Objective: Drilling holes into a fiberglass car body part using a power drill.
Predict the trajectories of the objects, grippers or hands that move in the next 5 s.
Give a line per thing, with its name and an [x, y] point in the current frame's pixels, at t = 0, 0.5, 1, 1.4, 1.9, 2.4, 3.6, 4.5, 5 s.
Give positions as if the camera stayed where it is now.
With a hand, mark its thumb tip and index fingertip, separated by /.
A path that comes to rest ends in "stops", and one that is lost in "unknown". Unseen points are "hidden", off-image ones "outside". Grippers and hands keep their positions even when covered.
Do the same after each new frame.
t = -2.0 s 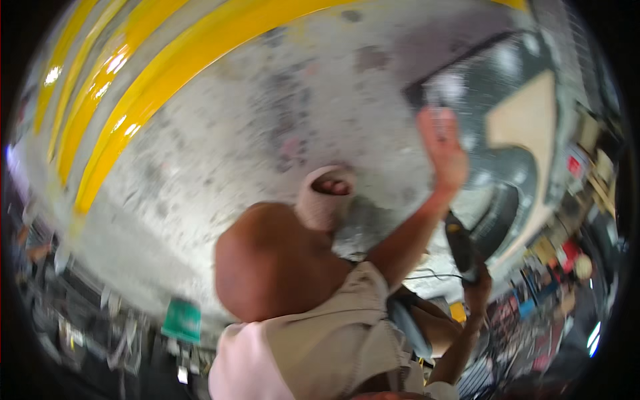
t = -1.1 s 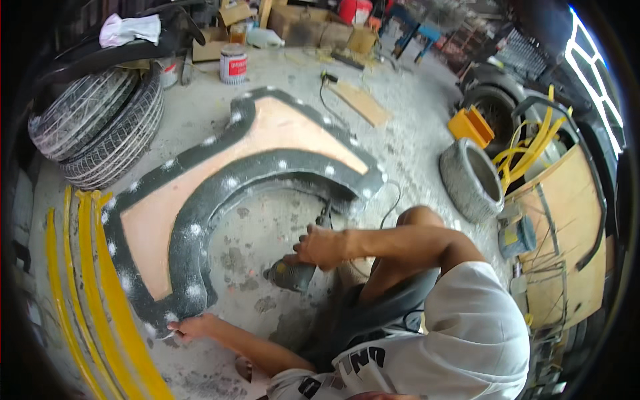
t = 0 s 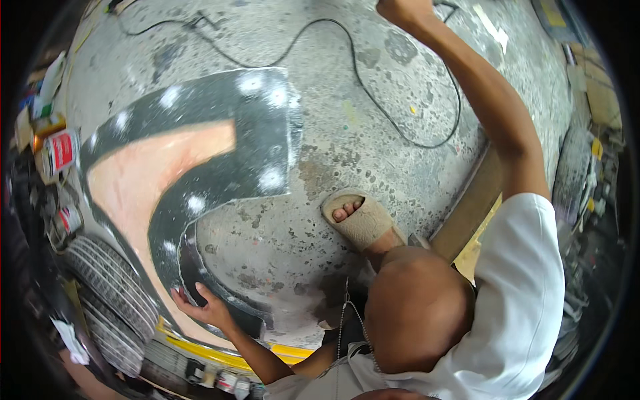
dark gray fiberglass fender with peach center: [165, 185] [158, 196] [182, 209] [185, 206] [180, 198] [175, 193] [172, 190] [165, 207] [138, 206]
gray and yellow corded power drill: outside [370, 10] [376, 12] [380, 15] [383, 20] outside stops
left hand: [196, 284]/[172, 289] [174, 232]/[131, 223] [184, 249]/[144, 223] [186, 251]/[142, 218] [194, 244]/[146, 212] [193, 222]/[150, 206] [192, 213]/[152, 201] [202, 249]/[165, 229] [130, 277]/[113, 259]
right hand: outside [402, 40]/[381, 2] [398, 44]/[395, 10] [403, 46]/[402, 12] [405, 51]/[404, 17] [349, 23]/[332, 8] [265, 86]/[261, 89] [300, 76]/[300, 84] [213, 74]/[225, 97]

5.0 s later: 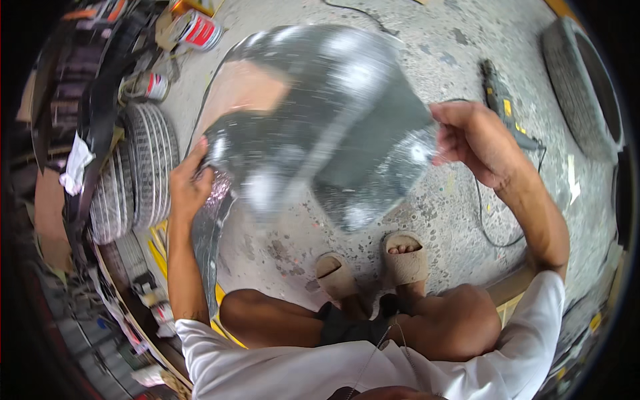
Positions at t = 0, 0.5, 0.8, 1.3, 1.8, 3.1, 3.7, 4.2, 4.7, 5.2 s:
dark gray fiberglass fender with peach center: [295, 125] [177, 109] [157, 124] [110, 35] [156, 75] [202, 100] [377, 206] [400, 222] [413, 167] [422, 167]
gray and yellow corded power drill: [500, 103] [500, 103] [500, 103] [500, 103] [500, 103] outside [434, 45] [455, 82] [457, 91] [433, 85]
left hand: [202, 168]/[201, 143] [142, 131]/[142, 124] [137, 137]/[135, 126] [119, 213]/[169, 210] [126, 174]/[130, 157] [316, 255]/[321, 244] [404, 238]/[400, 240] [408, 247]/[401, 247] [453, 227]/[444, 217] [436, 187]/[435, 190]
right hand: [437, 105]/[430, 121] [337, 53]/[317, 65] [264, 20]/[242, 34] [185, 5]/[169, 17] [479, 152]/[472, 144] outside [444, 7]/[442, 37] [469, 54]/[455, 65] [466, 62]/[456, 75] [411, 66]/[441, 78]

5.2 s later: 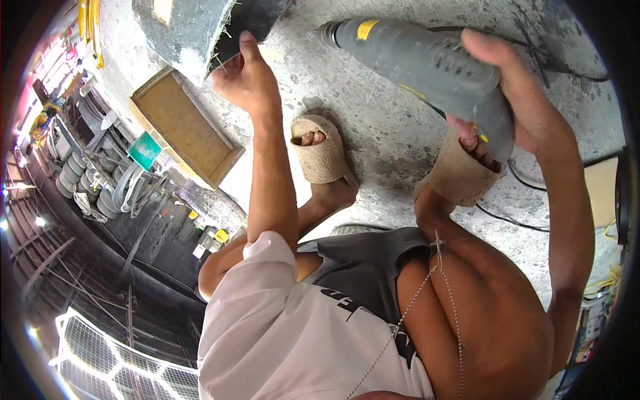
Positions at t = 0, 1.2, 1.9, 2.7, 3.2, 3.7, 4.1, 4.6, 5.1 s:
dark gray fiberglass fender with peach center: [200, 25] [202, 12] [202, 12] [202, 12] [202, 12] [202, 12] outside outside outside
gray and yellow corded power drill: [430, 68] [487, 3] outside outside outside outside outside outside outside
left hand: [248, 36]/[247, 35] outside outside outside outside [133, 71]/[147, 64] [141, 31]/[146, 23] stops
right hand: [462, 39]/[432, 92] outside outside outside outside outside outside outside outside

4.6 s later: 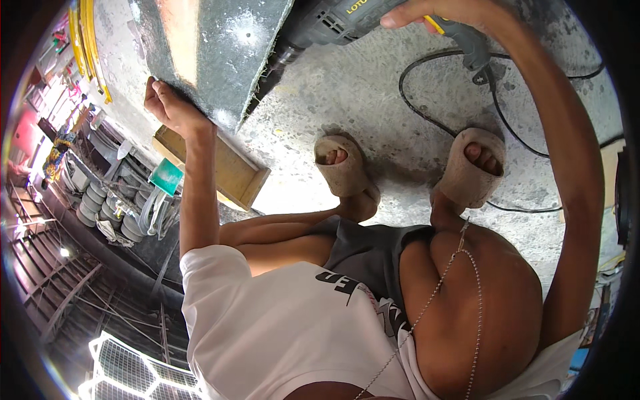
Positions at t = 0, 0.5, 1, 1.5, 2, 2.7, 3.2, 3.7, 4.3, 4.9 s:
dark gray fiberglass fender with peach center: [215, 48] [213, 54] [211, 48] [206, 47] [215, 43] [216, 45] [200, 33] [200, 11] [214, 4] [212, 7]
gray and yellow corded power drill: [355, 14] [350, 16] [337, 23] [336, 21] [347, 21] [345, 19] [346, 28] [373, 32] [379, 10] [389, 8]
left hand: [156, 85]/[155, 78] [155, 86]/[153, 78] [149, 89]/[151, 81] [150, 90]/[150, 81] [156, 81]/[156, 73] [156, 83]/[156, 75] [144, 91]/[152, 80] [154, 101]/[161, 87] [191, 135]/[195, 116] [190, 134]/[196, 117]
right hand: [393, 23]/outside [387, 21]/[390, 2] [380, 22]/[394, 4] [380, 22]/[394, 5] [391, 27]/[400, 3] [389, 27]/outside [385, 42]/[383, 20] [419, 45]/[414, 14] [462, 22]/outside [469, 31]/[418, 4]

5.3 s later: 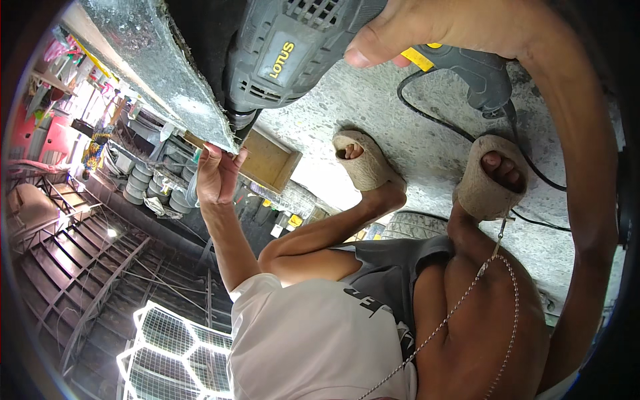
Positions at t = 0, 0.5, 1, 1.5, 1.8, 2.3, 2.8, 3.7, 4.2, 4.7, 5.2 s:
dark gray fiberglass fender with peach center: [168, 62] [168, 64] [168, 65] [166, 64] [167, 62] [157, 61] [168, 64] [219, 40] [217, 36] [215, 36] [226, 38]
gray and yellow corded power drill: [300, 42] [287, 47] [283, 48] [282, 46] [284, 47] [281, 53] [272, 52] [329, 18] [324, 16] [334, 13] [334, 15]
left hand: [209, 146]/[215, 131] [208, 143]/[217, 133] [209, 143]/[217, 132] [207, 145]/[216, 133] [211, 143]/[220, 134] [207, 143]/[219, 130] [216, 143]/[229, 153] [228, 130]/[241, 148] [234, 129]/[238, 150] [236, 127]/[237, 150] [238, 126]/[237, 144]
right hand: [352, 68]/outside [374, 64]/[354, 3] [345, 57]/outside [350, 53]/outside [372, 45]/outside [381, 54]/[398, 8] [362, 62]/[385, 6] [368, 39]/outside [363, 34]/outside [366, 34]/outside [368, 32]/outside

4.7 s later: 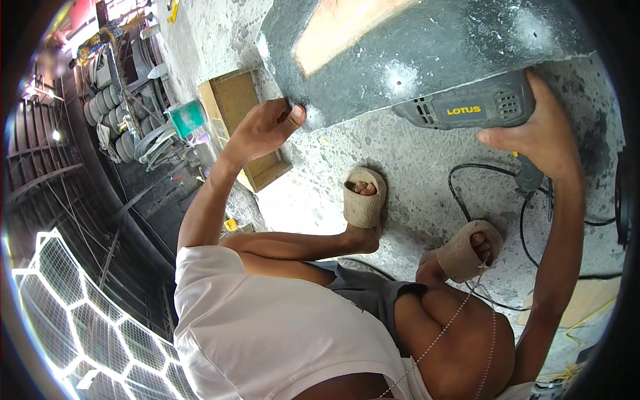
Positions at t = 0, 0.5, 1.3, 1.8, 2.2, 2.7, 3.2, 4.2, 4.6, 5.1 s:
dark gray fiberglass fender with peach center: [400, 42] [400, 49] [394, 54] [404, 51] [357, 60] [336, 157] [336, 157] [336, 157] hidden hidden
gray and yellow corded power drill: [472, 103] [472, 105] [471, 106] [456, 109] [575, 149] [458, 189] [401, 182] [400, 181] [403, 186] [368, 183]
left hand: [307, 110]/[280, 129] [309, 110]/[279, 124] [311, 110]/[283, 127] [304, 107]/[277, 120] [293, 97]/[296, 106] [374, 115]/[428, 127] [373, 126]/[407, 127] [373, 118]/[408, 124] [377, 110]/[383, 104] [323, 160]/[345, 151]
right hand: [486, 132]/[505, 66] [487, 131]/[502, 69] [483, 133]/[503, 72] [475, 142]/[487, 81] [571, 213]/[594, 167] [468, 238]/[492, 210] [421, 235]/[422, 203] [408, 239]/[408, 198] [397, 235]/[376, 177] [398, 231]/[375, 174]

